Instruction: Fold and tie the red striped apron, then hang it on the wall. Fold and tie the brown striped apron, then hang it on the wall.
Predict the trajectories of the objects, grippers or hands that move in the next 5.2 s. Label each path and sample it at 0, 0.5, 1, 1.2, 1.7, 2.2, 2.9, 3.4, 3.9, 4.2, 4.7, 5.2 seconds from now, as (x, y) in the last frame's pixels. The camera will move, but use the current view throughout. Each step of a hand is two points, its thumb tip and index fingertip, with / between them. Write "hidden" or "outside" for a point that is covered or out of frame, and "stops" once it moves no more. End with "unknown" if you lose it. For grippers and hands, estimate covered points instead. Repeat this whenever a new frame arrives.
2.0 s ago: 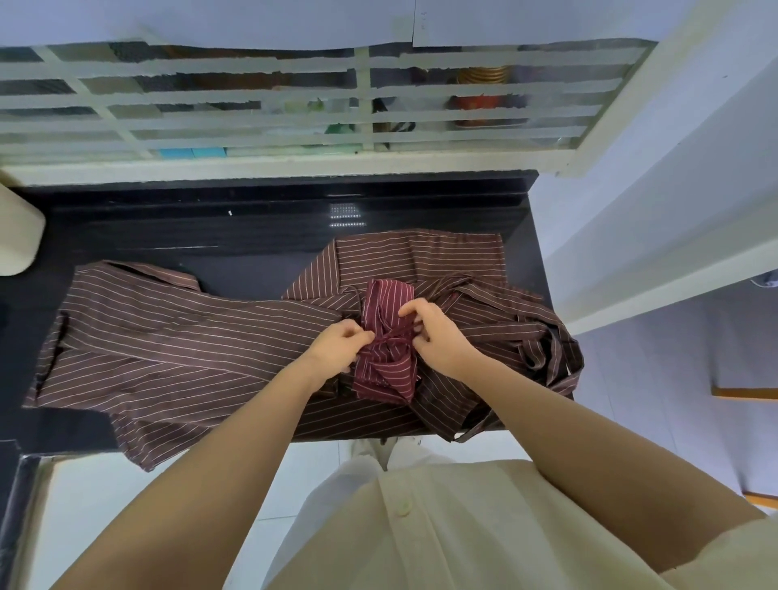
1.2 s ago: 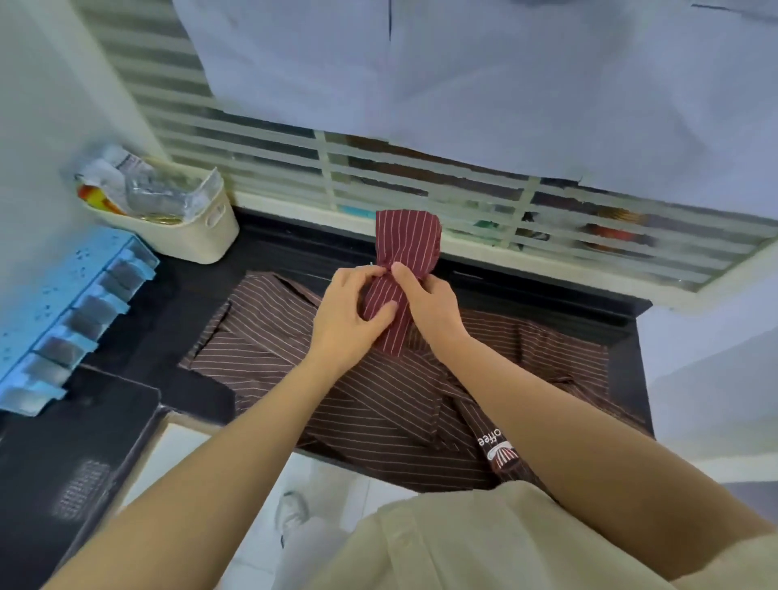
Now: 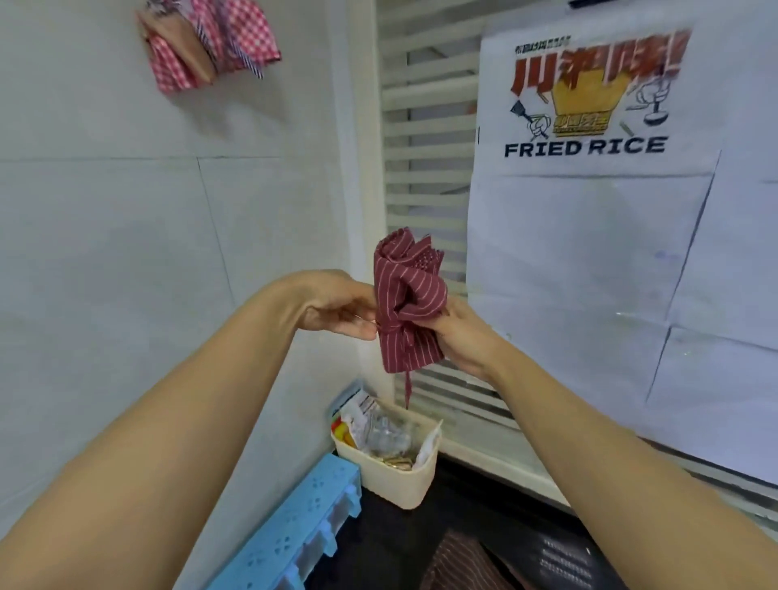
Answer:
red striped apron: (407, 302) (323, 281) (244, 241) (226, 179) (249, 76) (240, 3) (239, 30) (238, 18) outside hidden hidden hidden
brown striped apron with coffee logo: (464, 567) (464, 567) (464, 567) (464, 567) (464, 567) (464, 567) (464, 567) (464, 567) (464, 567) (464, 567) (464, 567) outside
left hand: (383, 308)/(382, 315) (294, 279)/(293, 283) (215, 227)/(207, 251) (208, 134)/(203, 165) (213, 30)/(212, 52) outside (180, 2)/(191, 8) outside/(193, 25) (278, 65)/(288, 61) (380, 352)/(389, 356) outside outside
right hand: (399, 314)/(395, 290) (312, 278)/(309, 251) (247, 246)/(235, 232) (232, 176)/(217, 156) (257, 59)/(237, 50) outside outside/(226, 15) (258, 7)/(237, 27) (340, 144)/(317, 159) (408, 381)/(403, 385) outside outside

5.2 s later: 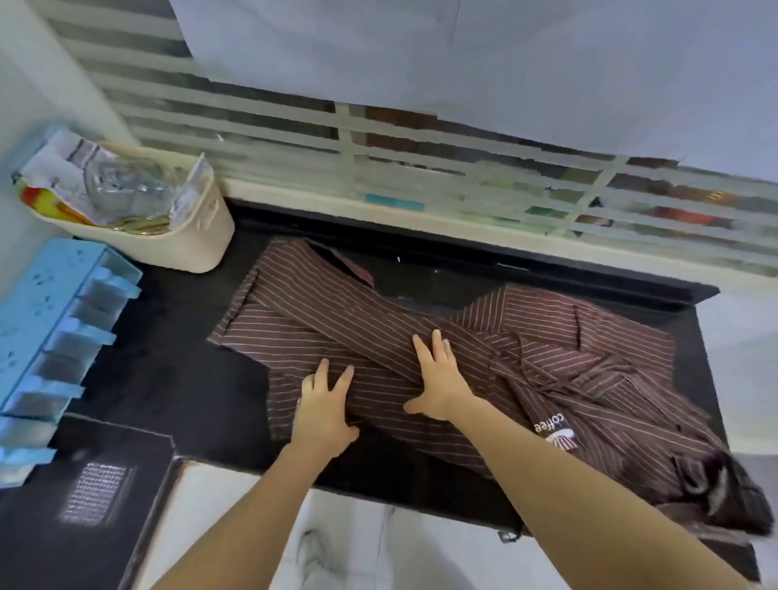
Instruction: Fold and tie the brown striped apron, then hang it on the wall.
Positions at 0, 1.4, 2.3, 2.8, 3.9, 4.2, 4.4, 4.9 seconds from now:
brown striped apron with coffee logo: (407, 362) (450, 407) (500, 494) (606, 537) outside outside outside outside
left hand: (361, 421)/(349, 359) (412, 426)/(377, 368) (487, 544)/(452, 444) (534, 487)/(530, 478) (520, 504)/(543, 517) (466, 473)/(486, 498) (457, 497)/(460, 494) outside
right hand: (404, 403)/(418, 333) (485, 355)/(479, 331) (547, 491)/(538, 477) outside/(603, 524) outside/(604, 495) (551, 497)/(533, 497) (488, 523)/(467, 513) (491, 472)/(488, 443)

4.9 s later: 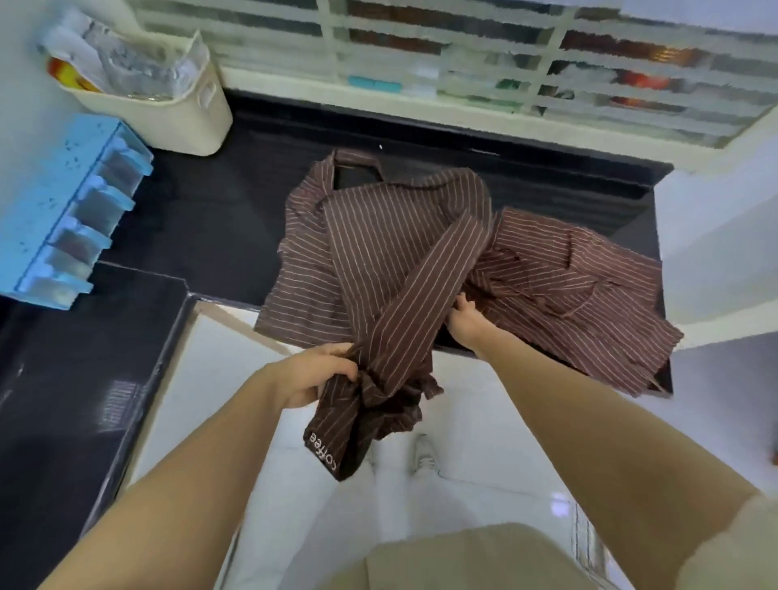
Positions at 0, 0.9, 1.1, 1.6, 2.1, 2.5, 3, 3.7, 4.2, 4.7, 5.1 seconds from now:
brown striped apron with coffee logo: (391, 310) (368, 416) (371, 391) (367, 414) (342, 441) (367, 505) outside (498, 565) (482, 542) (530, 564) (526, 557)
left hand: (352, 383)/(380, 368) (354, 513)/(360, 519) (360, 492)/(367, 497) (374, 465)/(380, 483) (366, 462)/(378, 462) (391, 532)/(405, 548) (460, 547)/(477, 543) (396, 440)/(416, 447) (371, 425)/(383, 405) (471, 556)/(427, 531) (473, 522)/(473, 534)
right hand: (450, 306)/(452, 293) (425, 366)/(440, 334) (430, 341)/(443, 303) (438, 328)/(439, 313) (415, 490)/(408, 479) (465, 487)/(448, 483) (509, 574)/outside (617, 519)/(612, 513) (645, 468)/(658, 525) (643, 476)/(628, 502) (692, 466)/(609, 439)

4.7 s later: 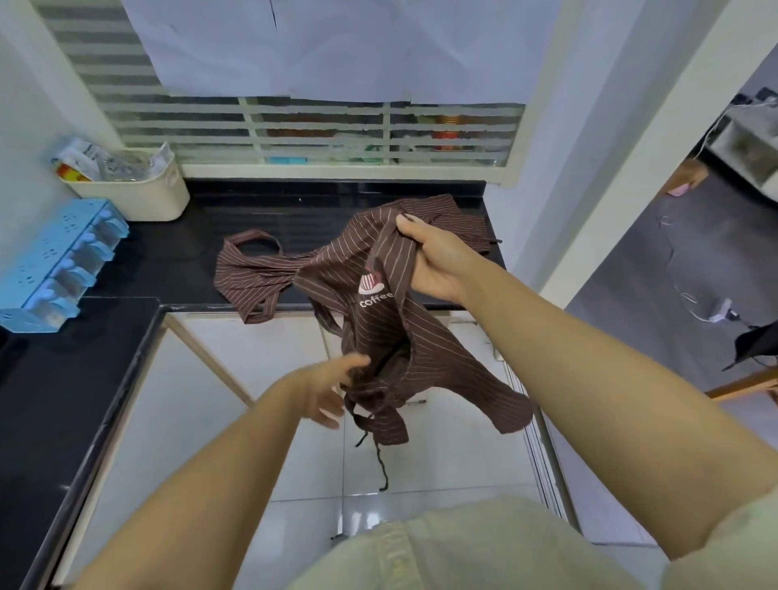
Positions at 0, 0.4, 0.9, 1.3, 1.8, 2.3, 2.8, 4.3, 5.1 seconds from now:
brown striped apron with coffee logo: (391, 331) (392, 334) (377, 395) (360, 410) (353, 387) (338, 381) (364, 386) (337, 402) (356, 385)
left hand: (370, 362)/(352, 384) (370, 347)/(376, 363) (356, 311)/(365, 295) (394, 353)/(379, 332) (298, 328)/(306, 308) (322, 330)/(341, 308) (263, 415)/(281, 423) (271, 339)/(281, 335) (273, 335)/(274, 333)
right hand: (396, 224)/(385, 226) (416, 219)/(390, 226) (401, 332)/(407, 340) (403, 296)/(388, 290) (403, 336)/(398, 335) (363, 335)/(352, 319) (463, 281)/(451, 290) (411, 355)/(426, 358) (433, 308)/(428, 306)

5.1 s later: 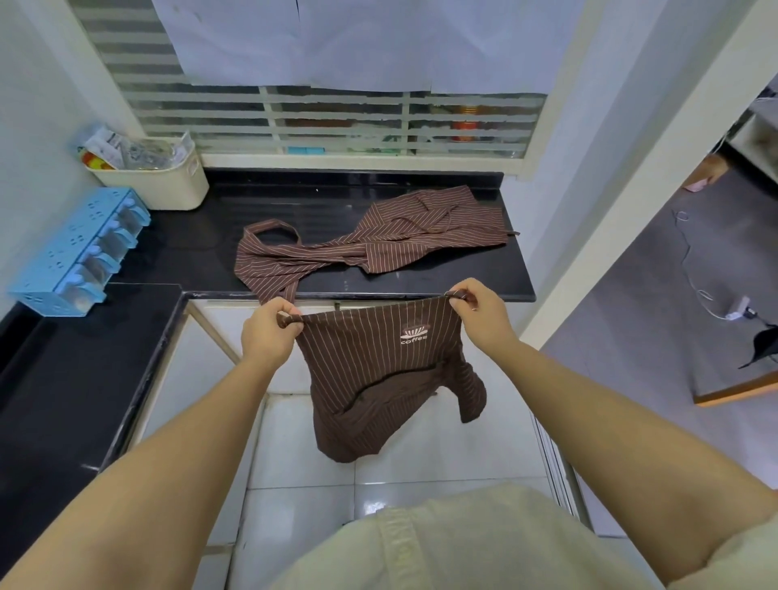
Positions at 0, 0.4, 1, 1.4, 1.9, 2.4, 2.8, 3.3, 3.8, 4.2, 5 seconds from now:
brown striped apron with coffee logo: (379, 371) (389, 375) (394, 396) (380, 390) (379, 378) (397, 368) (393, 354) (388, 373) (403, 389) (391, 372) (360, 403)
left hand: (298, 321)/(300, 318) (303, 324)/(315, 319) (363, 334)/(372, 324) (368, 328)/(376, 306) (376, 319)/(370, 293) (381, 349)/(375, 322) (364, 296)/(363, 289) (357, 292)/(361, 282) (401, 297)/(394, 304) (397, 293)/(400, 299) (328, 293)/(331, 302)
right hand: (456, 296)/(451, 295) (463, 301)/(456, 294) (388, 330)/(380, 327) (390, 324)/(388, 319) (384, 322)/(372, 316) (423, 298)/(415, 302) (435, 284)/(433, 284) (402, 315)/(411, 317) (402, 344)/(407, 356) (400, 353)/(408, 345) (380, 425)/(393, 423)

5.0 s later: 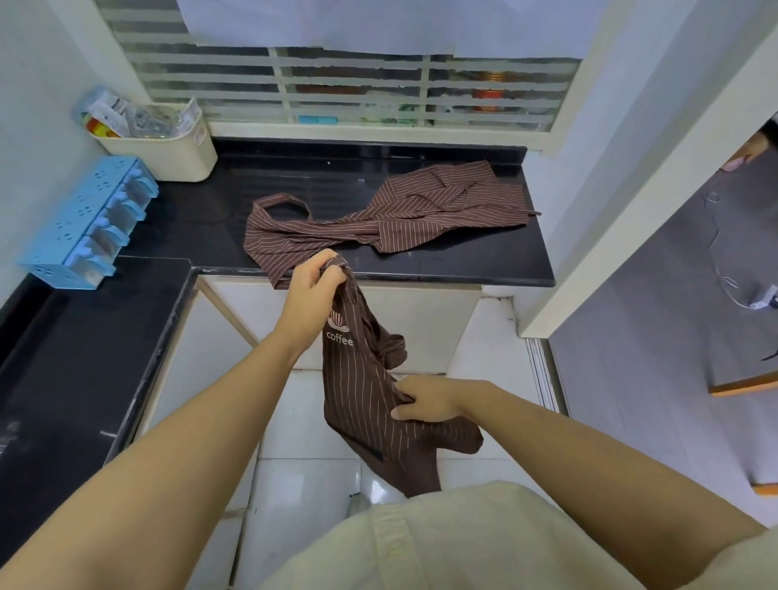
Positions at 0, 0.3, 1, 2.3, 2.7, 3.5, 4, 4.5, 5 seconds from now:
brown striped apron with coffee logo: (371, 389) (366, 393) (372, 361) (425, 354) (397, 344) (394, 255) (357, 283) (313, 313) (299, 320)
left hand: (340, 276)/(343, 285) (323, 277)/(324, 287) (331, 278)/(339, 290) (281, 273)/(290, 278) (334, 261)/(346, 231) (377, 220)/(375, 222) (353, 246)/(354, 246) (305, 269)/(310, 266) (291, 268)/(295, 263)
right hand: (391, 411)/(404, 409) (376, 367)/(361, 365) (399, 323)/(390, 324) (431, 334)/(431, 342) (395, 298)/(387, 302) (422, 272)/(414, 275) (385, 280)/(380, 264) (303, 317)/(314, 332) (303, 329)/(315, 339)

